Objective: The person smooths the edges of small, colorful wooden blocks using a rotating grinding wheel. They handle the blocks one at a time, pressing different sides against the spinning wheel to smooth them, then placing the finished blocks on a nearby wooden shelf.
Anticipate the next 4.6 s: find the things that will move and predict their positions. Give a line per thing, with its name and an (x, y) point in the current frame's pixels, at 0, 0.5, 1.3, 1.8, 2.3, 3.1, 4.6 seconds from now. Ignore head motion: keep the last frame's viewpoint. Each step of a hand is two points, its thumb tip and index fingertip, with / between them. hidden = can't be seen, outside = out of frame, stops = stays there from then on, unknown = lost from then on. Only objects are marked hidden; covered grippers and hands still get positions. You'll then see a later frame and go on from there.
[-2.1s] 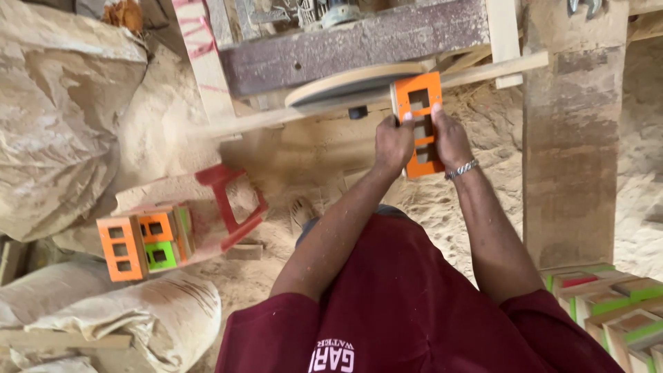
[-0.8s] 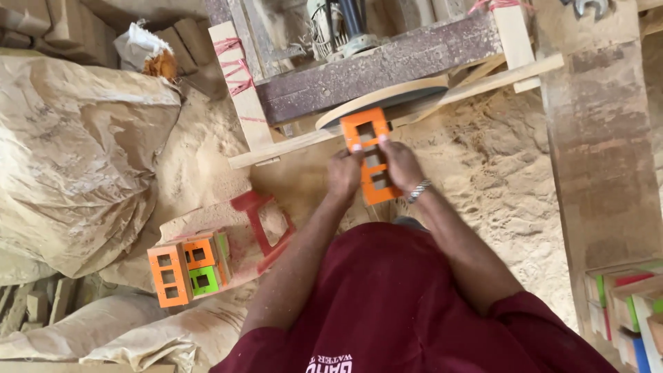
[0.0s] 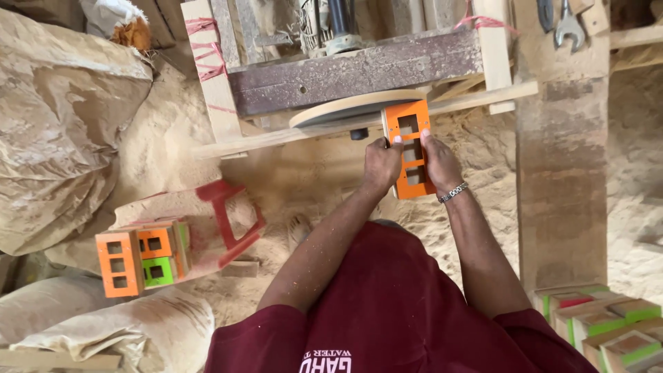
orange wooden block with three square holes: (410, 149) (380, 205) (287, 158) (335, 161) (390, 147) (445, 127) (392, 236)
left hand: (399, 140)/(397, 154) (359, 201)/(357, 188) (268, 170)/(269, 158) (313, 173)/(314, 163) (369, 162)/(370, 153) (419, 137)/(418, 133) (383, 240)/(379, 211)
right hand: (427, 132)/(411, 143) (392, 194)/(396, 187) (326, 152)/(322, 174) (380, 153)/(365, 170) (438, 137)/(421, 147) (502, 116)/(483, 122) (408, 237)/(413, 207)

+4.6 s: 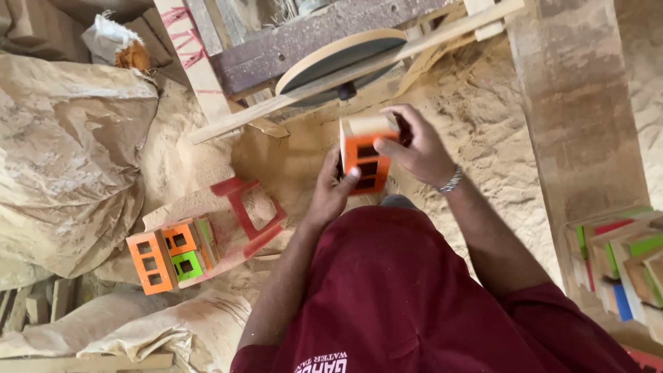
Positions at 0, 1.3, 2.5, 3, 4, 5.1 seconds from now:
orange wooden block with three square holes: (368, 155) (373, 105) (346, 145) (348, 139) (335, 73) outside
left hand: (361, 163)/(353, 138) (362, 100)/(366, 110) (358, 148)/(356, 153) (321, 150)/(328, 147) (318, 84)/(327, 93) (466, 160)/(472, 161)
right hand: (378, 146)/(382, 122) (381, 83)/(379, 104) (356, 146)/(362, 127) (362, 156)/(393, 118) (370, 64)/(366, 75) outside

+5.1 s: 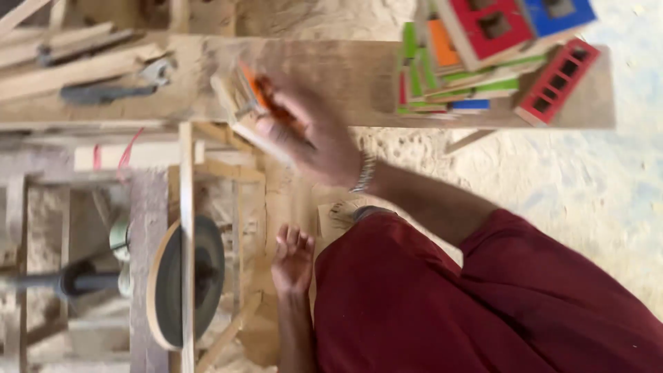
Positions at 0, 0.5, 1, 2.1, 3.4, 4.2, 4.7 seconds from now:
orange wooden block with three square holes: hidden hidden hidden outside (196, 296) (154, 297) (139, 258)
left hand: (274, 241)/(282, 227) (284, 262)/(290, 261) (297, 278)/(303, 277) outside (199, 320)/(201, 312) (158, 312)/(161, 310) (152, 265)/(158, 263)

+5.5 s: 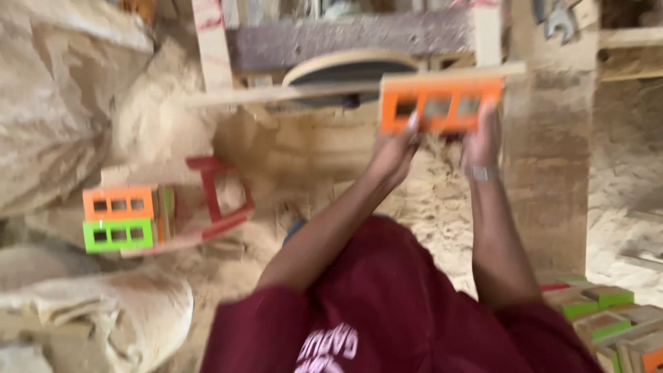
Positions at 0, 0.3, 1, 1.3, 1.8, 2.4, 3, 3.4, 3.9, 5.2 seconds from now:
orange wooden block with three square holes: (439, 105) (395, 164) (376, 197) (355, 178) (300, 112) (302, 105) (337, 101) (366, 97) (395, 98) (429, 176)
left hand: (414, 120)/(410, 111) (364, 183)/(356, 149) (341, 226)/(352, 211) (325, 199)/(316, 175) (279, 122)/(284, 123) (280, 111)/(285, 112) (315, 107)/(318, 110) (346, 105)/(352, 109) (375, 107)/(382, 117) (400, 198)/(385, 170)
right hand: (487, 106)/(466, 94) (433, 187)/(439, 151) (397, 218)/(407, 182) (399, 173)/(388, 159) (344, 100)/(332, 118) (346, 97)/(336, 117) (384, 92)/(372, 117) (413, 88)/(403, 116) (440, 91)/(428, 118) (500, 188)/(480, 152)

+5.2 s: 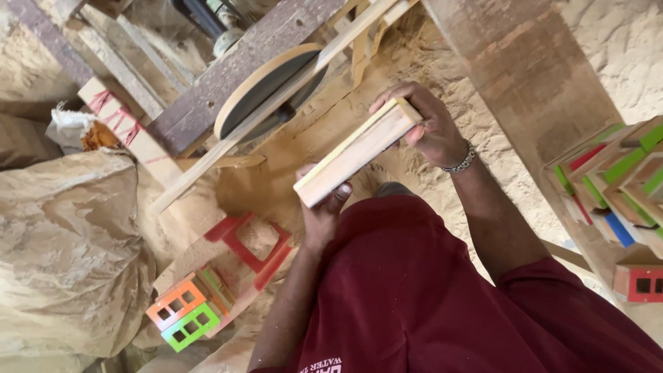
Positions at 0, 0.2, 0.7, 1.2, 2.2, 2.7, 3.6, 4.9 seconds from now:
orange wooden block with three square holes: (357, 152) (345, 169) (293, 165) (257, 157) (305, 113) (321, 96) (261, 206) (225, 152)
left hand: (350, 185)/(326, 163) (333, 212)/(283, 173) (284, 173)/(277, 158) (246, 162)/(256, 158) (292, 117)/(293, 119) (308, 105)/(309, 100) (248, 220)/(241, 205) (222, 171)/(220, 163)
right hand: (412, 135)/(387, 102) (369, 167)/(366, 134) (290, 155)/(284, 155) (257, 142)/(265, 162) (309, 95)/(311, 111) (333, 87)/(335, 98) (283, 199)/(287, 163) (254, 122)/(261, 148)

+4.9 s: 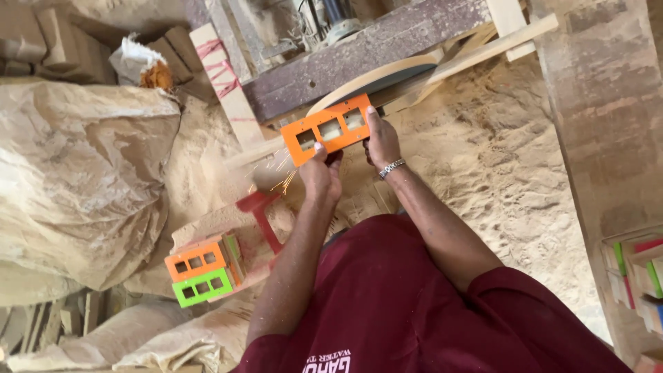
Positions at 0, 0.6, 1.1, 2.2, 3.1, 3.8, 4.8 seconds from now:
orange wooden block with three square holes: (329, 130) (379, 110) (415, 92) (519, 105) (355, 120) (421, 89) (392, 175)
left hand: (318, 146)/(315, 139) (368, 125)/(363, 118) (404, 108)/(402, 103) (486, 137)/(472, 109) (340, 136)/(341, 127) (411, 106)/(402, 102) (384, 168)/(385, 160)
right hand: (372, 108)/(366, 135) (426, 85)/(418, 115) (465, 65)/(456, 98) (613, 112)/(556, 90) (397, 100)/(393, 119) (466, 66)/(452, 88) (402, 157)/(392, 158)

